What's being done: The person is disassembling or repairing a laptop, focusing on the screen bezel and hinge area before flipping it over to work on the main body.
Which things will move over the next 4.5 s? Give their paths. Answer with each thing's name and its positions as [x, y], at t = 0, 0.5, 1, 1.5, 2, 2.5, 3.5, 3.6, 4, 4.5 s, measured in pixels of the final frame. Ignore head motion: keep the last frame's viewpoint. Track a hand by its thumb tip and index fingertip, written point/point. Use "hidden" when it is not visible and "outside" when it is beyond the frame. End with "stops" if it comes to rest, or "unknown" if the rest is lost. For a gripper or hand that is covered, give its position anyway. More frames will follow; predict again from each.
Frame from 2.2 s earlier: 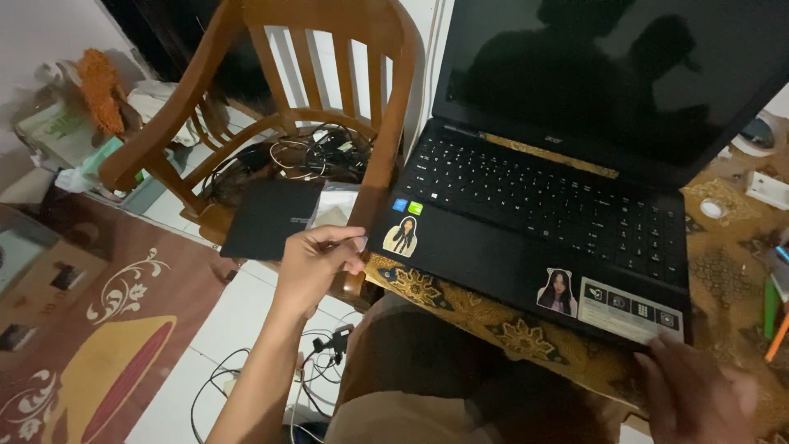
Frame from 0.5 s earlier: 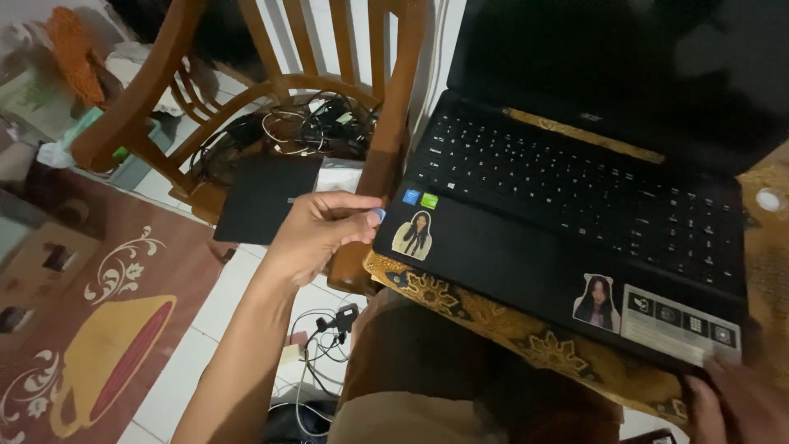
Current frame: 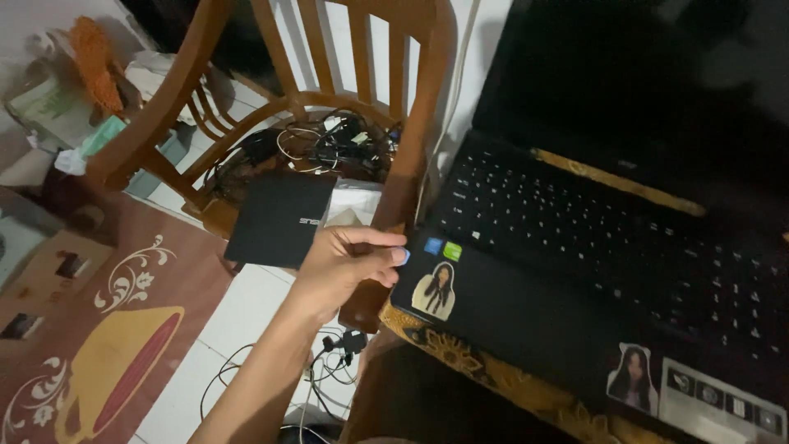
small blue plastic pry pick: [404, 257] [415, 232] [418, 215] [416, 236] [407, 234] [391, 242] [381, 254] [380, 278] [393, 263] [410, 233]
left hand: [399, 261]/[401, 242] [411, 233]/[414, 218] [414, 220]/[419, 200] [410, 237]/[416, 211] [403, 233]/[399, 210] [389, 239]/[385, 233] [376, 258]/[380, 247] [378, 275]/[380, 264] [390, 264]/[397, 253] [411, 231]/[404, 221]
right hand: [746, 348]/[758, 337] [701, 325]/[712, 308] [675, 354]/[685, 332] unknown

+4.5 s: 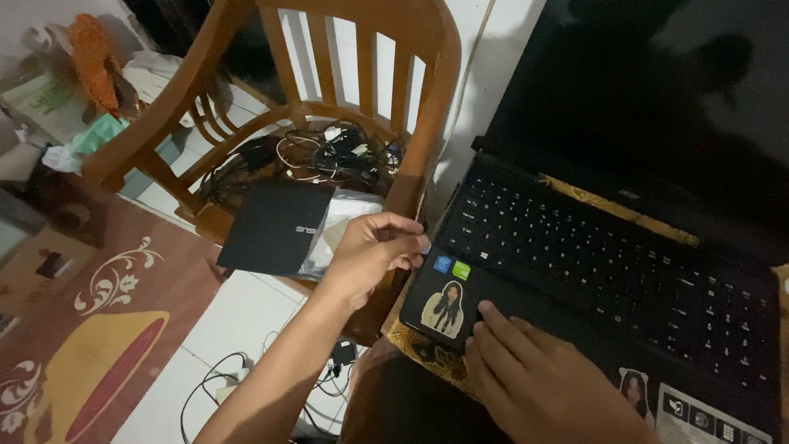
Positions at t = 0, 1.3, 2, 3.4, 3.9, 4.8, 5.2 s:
small blue plastic pry pick: [427, 245] [427, 242] [435, 230] [435, 225] [431, 233] [428, 239] [431, 242]
left hand: [427, 244]/[421, 233] [423, 237]/[385, 232] [433, 225]/[386, 225] [434, 222]/[389, 227] [425, 232]/[441, 221] [423, 241]/[436, 228] [429, 243]/[431, 232]

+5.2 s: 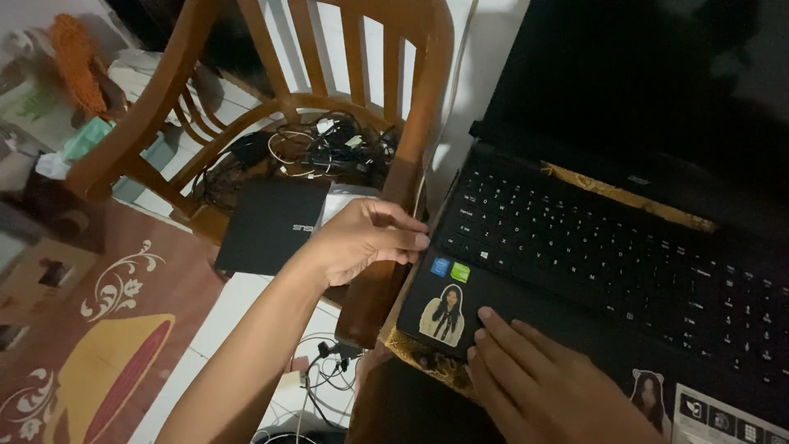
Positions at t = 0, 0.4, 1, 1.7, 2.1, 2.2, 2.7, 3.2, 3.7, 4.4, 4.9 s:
small blue plastic pry pick: [425, 243] [426, 233] [433, 224] [450, 188] [461, 159] [463, 156] [468, 147] [471, 144] [470, 145] [434, 229] [432, 233]
left hand: [423, 244]/[426, 232] [429, 233]/[430, 225] [434, 220]/[434, 216] [452, 186]/[454, 181] [465, 156]/[467, 151] [470, 150]/[472, 146] [471, 136]/[477, 132] [478, 133]/[479, 129] [474, 138]/[474, 134] [426, 223]/[438, 222] [427, 226]/[437, 223]
right hand: [486, 414]/[469, 365] [490, 423]/[465, 366] [483, 422]/[468, 367] [492, 432]/[466, 371] [476, 429]/[466, 371] [475, 429]/[466, 371] [476, 395]/[474, 368] [486, 385]/[475, 367] [483, 392]/[475, 373] stops

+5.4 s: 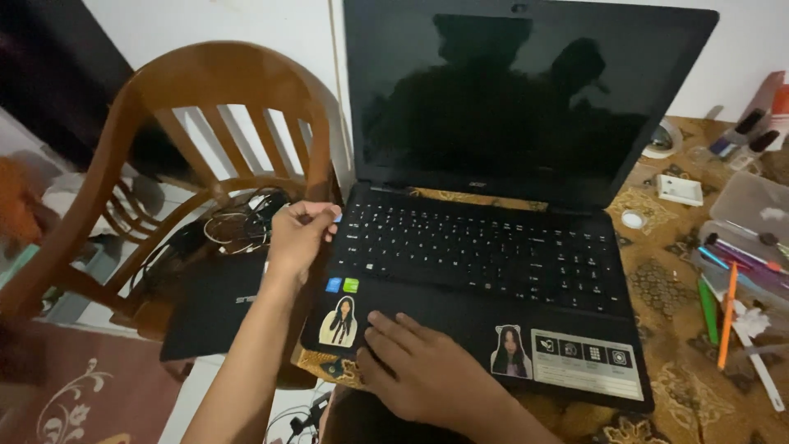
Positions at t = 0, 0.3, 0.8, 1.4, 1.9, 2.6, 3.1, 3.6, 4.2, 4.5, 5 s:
small blue plastic pry pick: [338, 218] [346, 192] [333, 229] [303, 317] [311, 361] [325, 363] [352, 372] [350, 373] [365, 391] [369, 403] [361, 395]
left hand: [333, 210]/[339, 208] [341, 187]/[347, 184] [328, 226]/[336, 223] [300, 312]/[302, 313] [299, 352]/[302, 348] [317, 358]/[305, 355] [347, 365]/[305, 368] [343, 362]/[303, 361] [354, 379]/[343, 361] [360, 392]/[346, 353] [354, 374]/[342, 357]
right hand: [367, 370]/[363, 354] [368, 369]/[365, 354] [368, 366]/[366, 356] [375, 373]/[365, 355] [374, 373]/[356, 357] [353, 384]/[351, 383] [356, 386]/[356, 369] [363, 384]/[354, 373] [362, 384]/[359, 376] [367, 374]/[364, 375] [366, 416]/[356, 397]

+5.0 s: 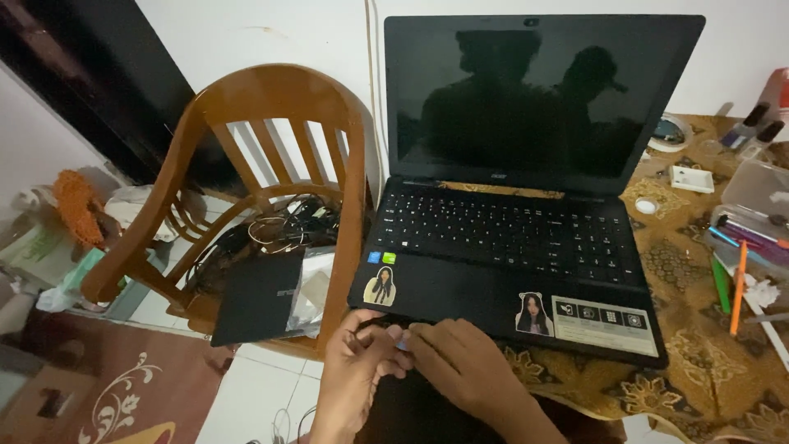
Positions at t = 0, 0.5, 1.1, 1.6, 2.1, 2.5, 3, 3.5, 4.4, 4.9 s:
small blue plastic pry pick: [403, 342] [424, 326] [562, 356] [592, 253] [438, 181] [441, 181] hidden hidden hidden hidden
left hand: [395, 329]/[385, 316] [384, 320]/[391, 321] [383, 320]/[396, 312] [358, 348]/[370, 322] [384, 189]/[379, 188] [384, 171]/[390, 177] [396, 169]/[396, 177] [392, 173]/[392, 170] [471, 193]/[466, 188] [482, 183]/[471, 192]
right hand: [409, 355]/[401, 335] [434, 339]/[428, 328] [568, 371]/[584, 378] [594, 264]/[598, 252] [444, 177]/[439, 173] [447, 177]/[442, 177] [432, 173]/[440, 177] [462, 173]/[474, 183] [484, 184]/[489, 198] [492, 172]/[501, 200]

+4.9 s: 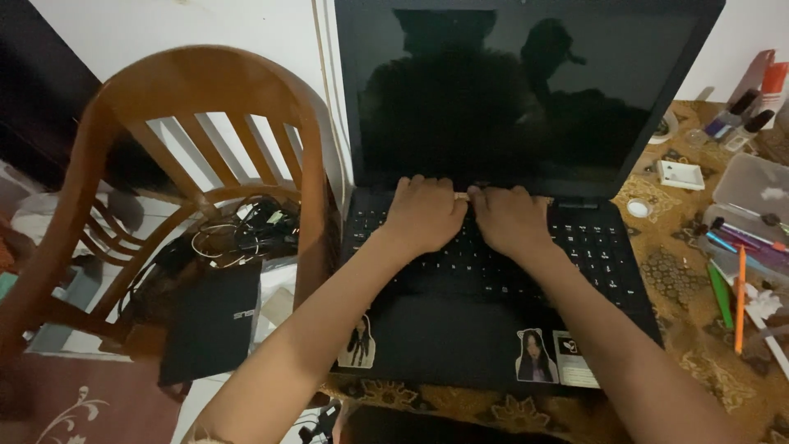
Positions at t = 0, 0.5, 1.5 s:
left hand: [461, 198]/[447, 206] [464, 199]/[449, 205] [484, 206]/[465, 203]
right hand: [471, 184]/[481, 212] [494, 190]/[503, 221] [506, 194]/[511, 208]

